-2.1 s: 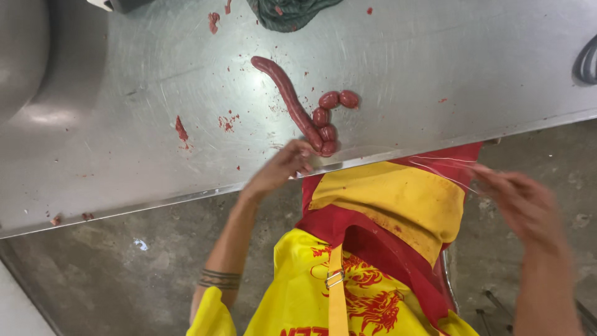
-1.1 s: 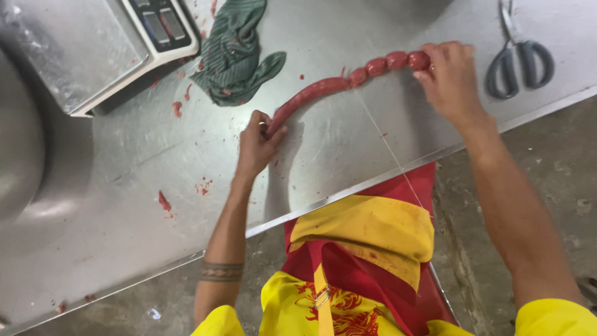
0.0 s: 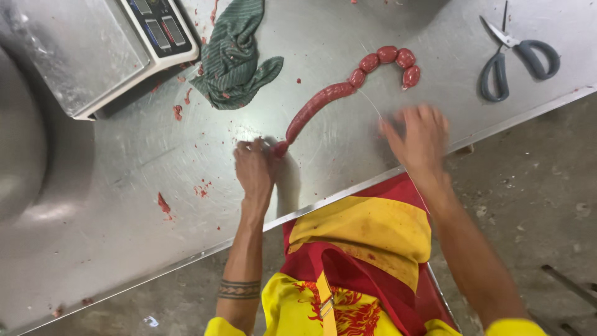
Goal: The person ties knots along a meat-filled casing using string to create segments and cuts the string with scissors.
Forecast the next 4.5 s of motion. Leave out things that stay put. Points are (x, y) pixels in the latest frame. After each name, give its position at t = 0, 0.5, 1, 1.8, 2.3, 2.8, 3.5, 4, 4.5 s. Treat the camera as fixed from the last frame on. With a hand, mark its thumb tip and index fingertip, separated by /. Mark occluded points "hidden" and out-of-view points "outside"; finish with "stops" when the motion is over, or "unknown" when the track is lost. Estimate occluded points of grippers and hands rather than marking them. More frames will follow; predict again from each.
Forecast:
red sausage chain: (346, 89) (349, 84) (350, 97) (341, 85) (338, 84) (338, 87) (338, 92) (322, 100) (329, 105)
white string: (375, 107) (442, 167) (508, 173) (436, 86) (441, 137) (423, 132) (460, 116) (394, 176) (431, 198)
left hand: (279, 149)/(271, 150) (349, 106)/(356, 97) (335, 111)/(334, 71) (329, 113)/(353, 97) (302, 142)/(291, 141) (286, 152)/(267, 135) (311, 114)/(317, 77) (316, 111)/(312, 99) (324, 126)/(332, 119)
right hand: (380, 133)/(394, 122) (550, 230)/(581, 227) (490, 122)/(507, 105) (444, 118)/(472, 84) (466, 173)/(475, 159) (438, 96)/(466, 51) (567, 123)/(574, 101) (360, 202)/(365, 164) (518, 283)/(512, 275)

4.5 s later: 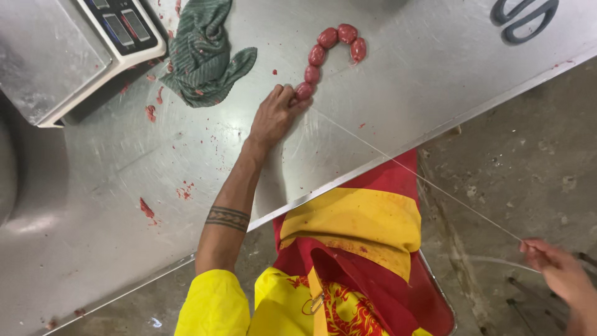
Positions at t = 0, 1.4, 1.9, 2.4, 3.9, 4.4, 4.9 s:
red sausage chain: (307, 86) (309, 93) (306, 89) (307, 89) (295, 87) (279, 104) (311, 124)
white string: (420, 177) (381, 89) (395, 168) (411, 102) (397, 122) (343, 163) (368, 142)
left hand: (303, 108)/(311, 100) (292, 115)/(294, 106) (297, 107)/(297, 99) (285, 124)/(292, 107) (259, 105)/(277, 103) (282, 113)/(282, 102) (279, 175)/(269, 169)
right hand: (506, 257)/(500, 250) (402, 57)/(416, 27) (498, 237)/(492, 234) (584, 72)/(596, 49) (292, 116)/(288, 105) (514, 258)/(508, 248) (519, 196)/(539, 185)

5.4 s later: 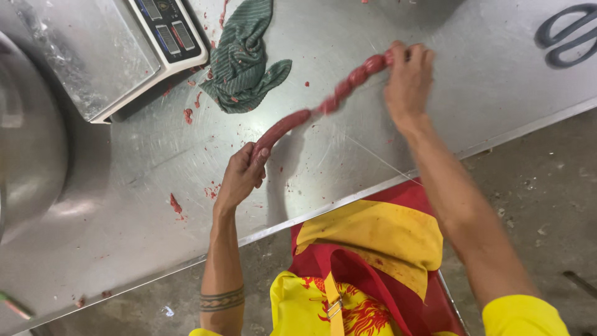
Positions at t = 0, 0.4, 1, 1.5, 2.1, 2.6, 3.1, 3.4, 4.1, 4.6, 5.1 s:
red sausage chain: (329, 105) (345, 80) (336, 61) (342, 71) (336, 81) (334, 82) (331, 89) (326, 87) (330, 99) (332, 102) (330, 96)
white string: (384, 162) (384, 162) (384, 162) (383, 138) (454, 171) (446, 104) (414, 198) (387, 198) (435, 133) (380, 162) (405, 196)
left hand: (267, 150)/(267, 159) (273, 154)/(270, 150) (290, 112)/(278, 118) (234, 187)/(230, 185) (319, 107)/(340, 89) (304, 110)/(287, 83) (296, 107)/(289, 97) (305, 121)/(314, 113) (290, 139)/(299, 115) (287, 130)/(279, 117) (302, 132)/(308, 123)
right hand: (394, 74)/(390, 51) (406, 58)/(410, 26) (338, 73)/(344, 61) (402, 168)/(414, 153) (580, 283)/(575, 268) (367, 74)/(366, 66) (509, 299)/(502, 290) outside outside (332, 201)/(327, 167) (536, 301)/(530, 284)

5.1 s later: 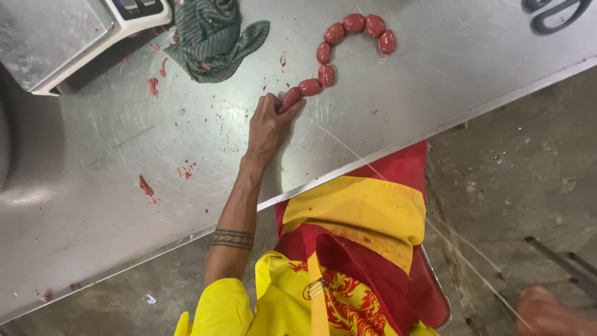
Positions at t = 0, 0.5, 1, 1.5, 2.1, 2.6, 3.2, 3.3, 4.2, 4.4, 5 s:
red sausage chain: (326, 76) (335, 71) (342, 72) (338, 72) (331, 74) (341, 82) (331, 73) (328, 78) (321, 96) (332, 112) (336, 117)
white string: (392, 184) (450, 106) (443, 221) (407, 109) (405, 185) (458, 248) (434, 121) (417, 111) (439, 177) (395, 168) (410, 216)
left hand: (296, 113)/(303, 104) (300, 105)/(304, 100) (288, 98)/(293, 92) (279, 115)/(262, 80) (275, 103)/(266, 93) (273, 108)/(274, 110) (269, 109)/(265, 117) (269, 120)/(264, 125) (266, 138)/(265, 136) (273, 161)/(271, 160) (287, 134)/(280, 136)
right hand: (509, 283)/(504, 267) (381, 77)/(413, 39) (479, 258)/(474, 257) (434, 72)/(454, 45) (515, 281)/(509, 260) (477, 267)/(470, 254) outside (490, 85)/(497, 73) (520, 228)/(516, 212) (470, 181)/(480, 161) (308, 147)/(283, 129)

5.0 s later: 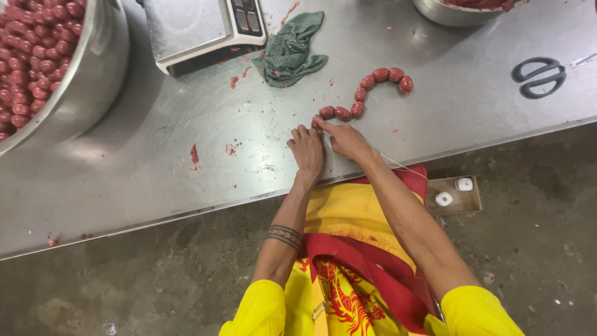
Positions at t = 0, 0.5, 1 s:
red sausage chain: (357, 108) (374, 106) (362, 79)
white string: (401, 165) (401, 165) (412, 173)
left hand: (317, 133)/(311, 135) (304, 149)/(306, 148) (257, 107)/(258, 112)
right hand: (332, 139)/(316, 119) (331, 119)/(321, 116) (479, 191)/(486, 176)

